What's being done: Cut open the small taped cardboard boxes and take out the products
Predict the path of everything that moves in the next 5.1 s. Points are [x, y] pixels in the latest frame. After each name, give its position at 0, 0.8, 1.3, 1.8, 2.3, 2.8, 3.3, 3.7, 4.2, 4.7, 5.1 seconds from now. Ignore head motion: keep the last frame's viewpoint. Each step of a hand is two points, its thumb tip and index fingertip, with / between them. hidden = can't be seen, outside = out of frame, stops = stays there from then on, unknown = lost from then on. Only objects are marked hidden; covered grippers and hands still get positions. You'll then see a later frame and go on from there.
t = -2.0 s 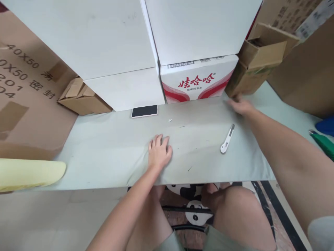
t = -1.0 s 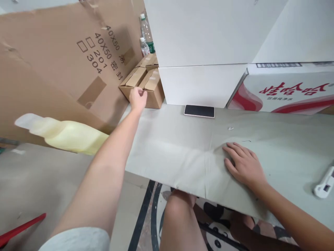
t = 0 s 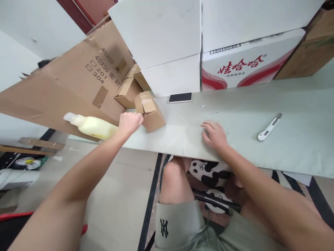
white utility knife: [269, 128] [278, 119] outside outside [288, 124] [286, 125] [307, 122] [295, 122] [293, 131] [329, 137] outside
small cardboard box with two tape strips: [150, 112] [200, 128] [243, 139] [243, 138] [242, 141] [242, 142] [244, 140] [242, 137] [243, 140] [246, 139] [250, 139]
left hand: [140, 117]/[138, 121] [192, 113]/[190, 106] [234, 113]/[219, 117] [232, 107]/[234, 115] [232, 108]/[232, 113] [233, 108]/[232, 114] [233, 107]/[234, 114] [235, 101]/[236, 110] [232, 105]/[230, 112] stops
right hand: [203, 130]/[199, 126] [269, 125]/[265, 120] [319, 90]/[323, 98] [303, 110]/[295, 119] [268, 124]/[256, 125] [268, 129]/[254, 127] [281, 120]/[268, 121] [273, 121]/[262, 127] [274, 132]/[260, 131] [298, 135]/[288, 140] [333, 143]/[310, 141]

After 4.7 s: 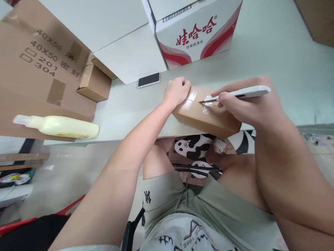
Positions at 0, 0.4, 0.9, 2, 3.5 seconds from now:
white utility knife: [238, 95] [262, 96] [253, 99] hidden [264, 89]
small cardboard box with two tape strips: [207, 112] [209, 112] [209, 111] [211, 111] [196, 112]
left hand: [187, 81]/[183, 90] [186, 81]/[184, 89] [187, 81]/[183, 89] [186, 81]/[183, 89] [153, 104]/[157, 116]
right hand: [220, 99]/[215, 104] [242, 99]/[229, 102] [235, 100]/[222, 101] unknown

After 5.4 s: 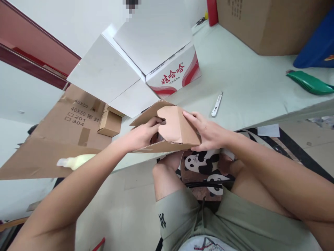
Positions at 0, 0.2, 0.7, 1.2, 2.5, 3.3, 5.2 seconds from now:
small cardboard box with two tape strips: [167, 130] [169, 128] [186, 100] [188, 102] [188, 102] [188, 102] [217, 59]
pink product box: [156, 135] [155, 129] [143, 123] [177, 139] [159, 122] hidden [167, 80]
left hand: [160, 135]/[162, 126] [144, 143]/[148, 129] [140, 140]/[122, 116] [176, 154]/[177, 125] [141, 125]/[149, 118] [141, 100]/[145, 93] [166, 112]/[168, 108]
right hand: [191, 150]/[181, 112] [191, 148]/[182, 113] [195, 120]/[208, 92] [184, 141]/[171, 127] [156, 139]/[162, 112] unknown

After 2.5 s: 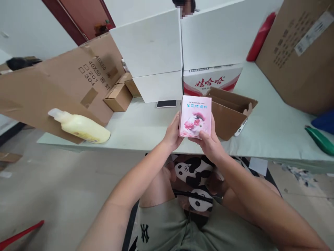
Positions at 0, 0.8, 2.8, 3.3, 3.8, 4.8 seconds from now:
small cardboard box with two tape strips: [230, 114] [230, 114] [272, 87] [257, 84] [248, 83] [248, 83]
small cardboard box with one tape strip: [118, 98] [118, 98] [118, 98] [118, 98] [118, 98] [115, 106]
pink product box: [196, 117] hidden [216, 83] hidden hidden hidden
left hand: [183, 111]/[188, 109] [188, 88]/[189, 84] [196, 111]/[195, 108] [197, 111]/[201, 114] [192, 113]/[196, 116] unknown

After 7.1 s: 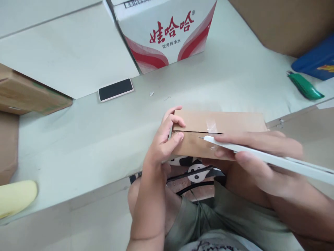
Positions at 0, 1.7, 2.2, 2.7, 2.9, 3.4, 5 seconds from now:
white utility knife: [266, 158] [255, 104] [232, 100] stops
small cardboard box with one tape strip: [217, 134] [225, 139] [192, 126] [198, 129] [198, 128] [201, 131] [191, 124]
yellow snack box: hidden [201, 136] [201, 136] [201, 136] [201, 136] [201, 136] outside
left hand: [183, 133]/[183, 128] [181, 122]/[174, 109] [153, 114]/[150, 118] [134, 132]/[165, 136] [128, 139]/[153, 139] [203, 140]/[204, 133] outside
right hand: [231, 153]/[213, 143] [240, 106]/[242, 94] [234, 109]/[226, 104] [251, 133]/[221, 126] [263, 135]/[235, 125] [252, 140]/[231, 130] outside

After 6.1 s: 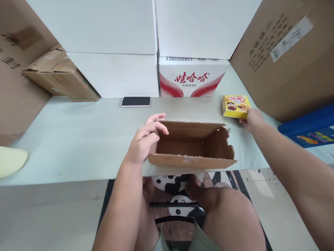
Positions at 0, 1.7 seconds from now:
yellow snack box: [236, 107] [185, 98]
left hand: [159, 138]/[168, 136] [141, 132]/[151, 130]

